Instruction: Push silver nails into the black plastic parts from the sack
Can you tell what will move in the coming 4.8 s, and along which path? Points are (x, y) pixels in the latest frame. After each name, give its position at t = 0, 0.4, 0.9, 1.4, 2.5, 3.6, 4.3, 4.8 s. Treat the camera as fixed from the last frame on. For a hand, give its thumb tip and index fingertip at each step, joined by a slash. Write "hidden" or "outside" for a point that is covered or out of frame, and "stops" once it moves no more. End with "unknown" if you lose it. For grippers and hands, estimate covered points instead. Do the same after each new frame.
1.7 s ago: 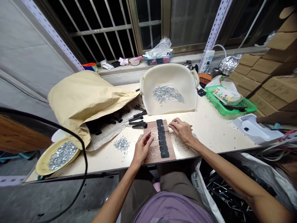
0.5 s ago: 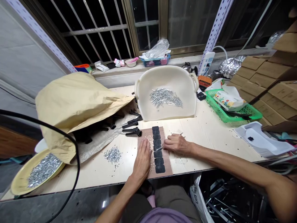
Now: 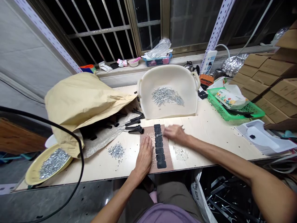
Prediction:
black plastic part with metal rod: (171, 132) (181, 137) hidden hidden hidden hidden hidden hidden
black plastic part with metal rod: (135, 131) (135, 131) (135, 131) (136, 133) (150, 145) (168, 153) (174, 139) (173, 124)
left hand: (153, 148)/(152, 138) (153, 148)/(152, 139) (152, 149)/(152, 140) (117, 158)/(121, 152) unknown
right hand: (164, 136)/(165, 137) (174, 137)/(173, 137) (221, 168)/(218, 162) (126, 135)/(129, 134) (144, 148)/(143, 144) (150, 154)/(152, 153) (163, 141)/(162, 139) (165, 127)/(166, 128)

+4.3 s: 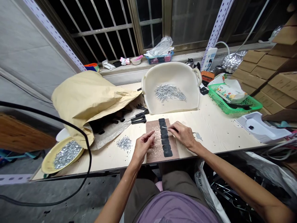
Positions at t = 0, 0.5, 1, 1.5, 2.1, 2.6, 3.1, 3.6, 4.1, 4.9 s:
black plastic part with metal rod: (178, 130) (177, 117) (176, 125) (174, 125) (176, 132) hidden hidden hidden hidden hidden
black plastic part with metal rod: (138, 121) (138, 121) (138, 121) (138, 121) (138, 121) (138, 121) (136, 124) (140, 122) (152, 127) (164, 130)
left hand: (155, 137)/(155, 132) (159, 140)/(158, 133) (158, 139)/(155, 131) (158, 139)/(155, 131) (158, 140)/(155, 131) (157, 143)/(157, 136) (121, 140)/(123, 139) (123, 134)/(125, 136) (129, 131)/(132, 131) (141, 131)/(143, 131)
right hand: (169, 130)/(168, 130) (169, 120)/(170, 121) (168, 126)/(169, 129) (168, 124)/(169, 127) (170, 133)/(171, 135) (185, 139)/(183, 138) (129, 126)/(130, 125) (130, 123)/(129, 123) (140, 130)/(138, 129) (150, 131)/(153, 131)

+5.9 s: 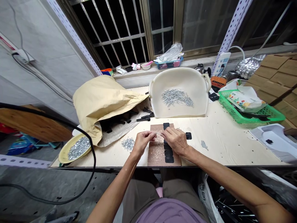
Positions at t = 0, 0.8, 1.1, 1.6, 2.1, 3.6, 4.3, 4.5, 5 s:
black plastic part with metal rod: (176, 135) (178, 138) (176, 139) (182, 124) (182, 138) hidden hidden hidden hidden
black plastic part with metal rod: (143, 120) (143, 120) (143, 120) (143, 120) (143, 120) (143, 120) (141, 123) (140, 121) (148, 129)
left hand: (156, 133)/(157, 136) (160, 137)/(160, 137) (160, 137)/(160, 138) (161, 142)/(158, 131) (158, 141)/(159, 131) (157, 144)/(158, 134) (121, 141)/(124, 139) (126, 138)/(127, 142) (125, 137)/(127, 138)
right hand: (163, 134)/(165, 135) (165, 137)/(166, 137) (165, 138)/(165, 140) (173, 123)/(175, 124) (172, 138)/(173, 142) unknown

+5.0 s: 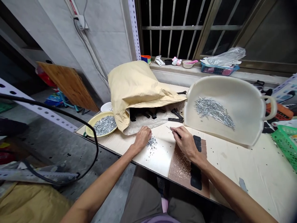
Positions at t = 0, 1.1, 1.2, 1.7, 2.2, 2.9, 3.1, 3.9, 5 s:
black plastic part with metal rod: (182, 136) (193, 149) (194, 150) (205, 155) (207, 155) (210, 160) (209, 162) (209, 159) (208, 162)
left hand: (150, 132)/(151, 134) (176, 135)/(175, 139) (178, 136)/(177, 139) (182, 141)/(180, 143) (185, 142)/(183, 143) (190, 148)/(184, 151) (191, 149)/(185, 152) (190, 151)/(183, 153) (188, 152)/(179, 154)
right hand: (175, 133)/(170, 129) (185, 144)/(179, 139) (186, 145)/(181, 140) (192, 148)/(189, 147) (194, 148)/(191, 148) (196, 153)/(194, 153) (194, 154)/(194, 153) (196, 155)/(194, 155) (195, 159)/(194, 152)

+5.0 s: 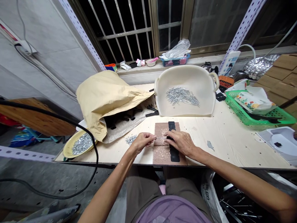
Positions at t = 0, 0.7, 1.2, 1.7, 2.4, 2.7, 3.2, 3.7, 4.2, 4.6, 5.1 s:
black plastic part with metal rod: (178, 139) (190, 127) (190, 126) (188, 124) (191, 123) (189, 129) (190, 135) hidden hidden hidden hidden
black plastic part with metal rod: (151, 115) (151, 115) (151, 115) (151, 115) (151, 115) (151, 115) (151, 115) (151, 115) (150, 116) (144, 114) (157, 133)
left hand: (158, 137)/(153, 142) (165, 135)/(165, 130) (166, 135)/(165, 129) (166, 135)/(166, 129) (167, 136)/(168, 132) (167, 136)/(168, 132) (167, 137)/(168, 133) (164, 138)/(167, 134) (126, 142)/(128, 138) (128, 137)/(130, 138) (133, 133)/(134, 135)
right hand: (166, 141)/(166, 136) (185, 126)/(183, 125) (185, 124)/(181, 124) (183, 127)/(181, 127) (184, 130)/(183, 130) (184, 132)/(182, 132) (184, 136)/(182, 137) unknown

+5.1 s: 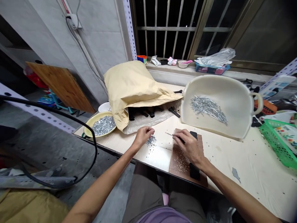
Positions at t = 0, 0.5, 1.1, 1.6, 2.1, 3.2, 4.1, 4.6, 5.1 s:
black plastic part with metal rod: (183, 140) (189, 146) (196, 154) (196, 157) (199, 158) (205, 157) (207, 159) (208, 158) (218, 151)
left hand: (155, 131)/(154, 133) (170, 134)/(169, 136) (178, 142)/(176, 140) (183, 145)/(180, 144) (185, 147)/(181, 146) (187, 145)/(184, 145) (190, 145)/(185, 145) (193, 145)/(188, 145) (193, 143)/(188, 135)
right hand: (176, 138)/(172, 135) (178, 143)/(173, 138) (185, 147)/(183, 146) (185, 148)/(186, 156) (188, 150)/(187, 152) (193, 151)/(192, 150) (196, 151)/(194, 151) (198, 151)/(196, 151) (208, 145)/(207, 146)

